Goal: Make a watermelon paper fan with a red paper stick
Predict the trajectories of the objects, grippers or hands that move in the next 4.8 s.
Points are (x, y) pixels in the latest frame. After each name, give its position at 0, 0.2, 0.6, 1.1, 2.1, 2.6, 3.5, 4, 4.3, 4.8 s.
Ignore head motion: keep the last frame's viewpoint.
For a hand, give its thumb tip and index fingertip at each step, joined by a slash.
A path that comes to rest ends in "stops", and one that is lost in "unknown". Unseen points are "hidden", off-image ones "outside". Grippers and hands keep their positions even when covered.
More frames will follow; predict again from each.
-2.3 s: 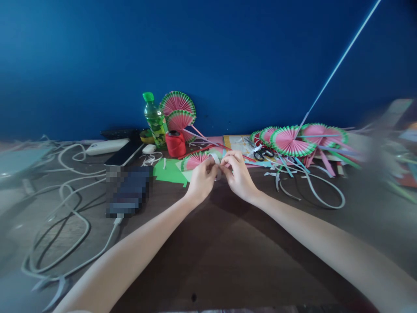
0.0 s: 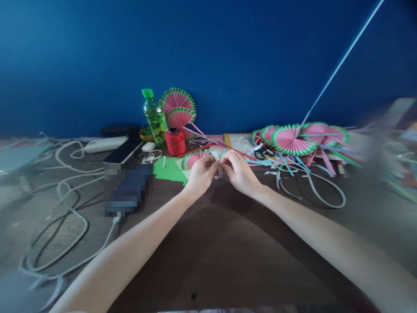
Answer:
left hand: (219, 163)/(218, 168) (219, 162)/(217, 167) (221, 163)/(218, 165) (218, 160)/(219, 163) (218, 160)/(218, 159) stops
right hand: (223, 164)/(224, 167) (222, 164)/(224, 168) (222, 162)/(224, 164) (224, 160)/(225, 157) (223, 163)/(222, 166) (227, 155)/(228, 158) (228, 159)/(223, 156) (227, 160)/(226, 164) (230, 157)/(232, 162) (261, 152)/(258, 150)

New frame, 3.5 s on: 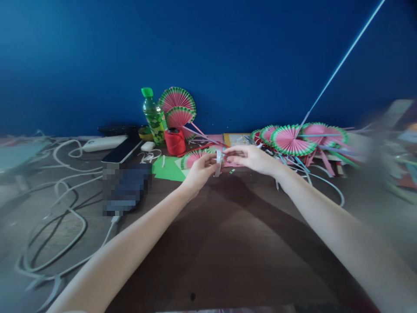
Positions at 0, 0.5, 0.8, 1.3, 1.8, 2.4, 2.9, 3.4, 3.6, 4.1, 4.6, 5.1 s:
right hand: (227, 159)/(222, 156) (227, 160)/(225, 164) (229, 157)/(231, 162) (261, 152)/(258, 150) (240, 151)/(231, 151) (222, 162)/(219, 166) (221, 165)/(219, 169) (221, 165)/(220, 168) (220, 167)/(219, 169) (220, 165)/(221, 168) (223, 165)/(220, 166) (223, 166)/(223, 167)

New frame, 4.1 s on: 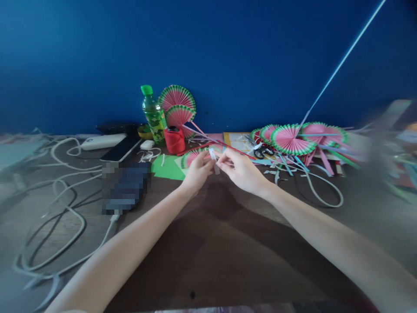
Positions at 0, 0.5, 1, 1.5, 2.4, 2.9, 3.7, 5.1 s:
roll of white double-sided tape: (214, 161) (215, 161) (215, 162) (217, 167) (217, 169) (223, 169) (219, 184) (219, 184)
pleated pink and green paper fan: (194, 156) (194, 156) (194, 156) (194, 156) (194, 156) (194, 156) (207, 156) (221, 156)
left hand: (218, 161)/(219, 154) (220, 164)/(217, 157) (221, 164)/(219, 161) (222, 164)/(227, 158) (222, 163)/(226, 162) (221, 166)/(223, 165) (202, 166)/(207, 157) (215, 161)/(216, 160)
right hand: (220, 164)/(221, 167) (223, 163)/(220, 164) (223, 165)/(223, 166) (222, 159)/(227, 155) (222, 159)/(226, 158) (230, 147)/(237, 147) (228, 150)/(234, 153) (225, 155)/(232, 149)

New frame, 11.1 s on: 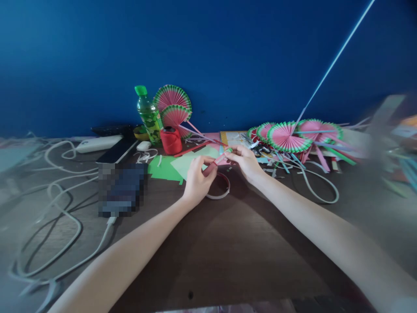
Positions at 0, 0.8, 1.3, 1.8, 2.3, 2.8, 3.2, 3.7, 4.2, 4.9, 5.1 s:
roll of white double-sided tape: (216, 185) (216, 185) (216, 185) (216, 185) (216, 185) (218, 183) (216, 164) (214, 165) stops
pleated pink and green paper fan: (218, 160) (218, 160) (219, 156) (215, 159) (204, 160) (195, 163) stops
left hand: (213, 168)/(213, 165) (213, 168)/(213, 165) (211, 166)/(212, 163) (208, 164)/(210, 161) (198, 164)/(199, 161) (225, 197)/(222, 195) (218, 169)/(214, 164) (216, 163)/(216, 163) (217, 165)/(223, 163) (214, 166)/(220, 171) (214, 165)/(217, 172)
right hand: (224, 154)/(227, 151) (226, 156)/(228, 151) (231, 150)/(233, 139) (222, 165)/(210, 164) (223, 167)/(215, 165) (227, 162)/(222, 163) (224, 163)/(215, 155) (222, 165)/(213, 161) (223, 162)/(223, 165) (222, 164)/(221, 167) (222, 165)/(221, 168)

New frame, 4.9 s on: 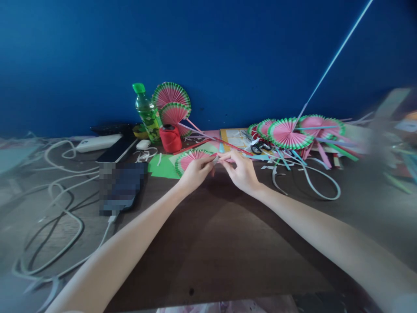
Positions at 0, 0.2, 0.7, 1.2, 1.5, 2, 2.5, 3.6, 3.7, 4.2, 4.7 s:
roll of white double-sided tape: (212, 163) (212, 163) (220, 176) (218, 182) stops
pleated pink and green paper fan: (193, 160) (193, 160) (193, 160) (200, 157) (212, 155) (215, 159) stops
left hand: (214, 163)/(219, 169) (214, 163)/(217, 170) (223, 179)/(219, 191) (198, 166)/(202, 159) (205, 161)/(209, 156) (211, 164)/(211, 158) (212, 165)/(213, 159) (211, 165)/(214, 159) (211, 165)/(213, 159) stops
right hand: (222, 161)/(221, 164) (222, 162)/(220, 166) (232, 148)/(233, 149) (225, 157)/(226, 154) (226, 154)/(234, 145) (220, 156)/(231, 146) (219, 160)/(228, 152) (222, 159)/(228, 161) (222, 159)/(228, 161) (221, 160)/(227, 161) (219, 161)/(228, 161)

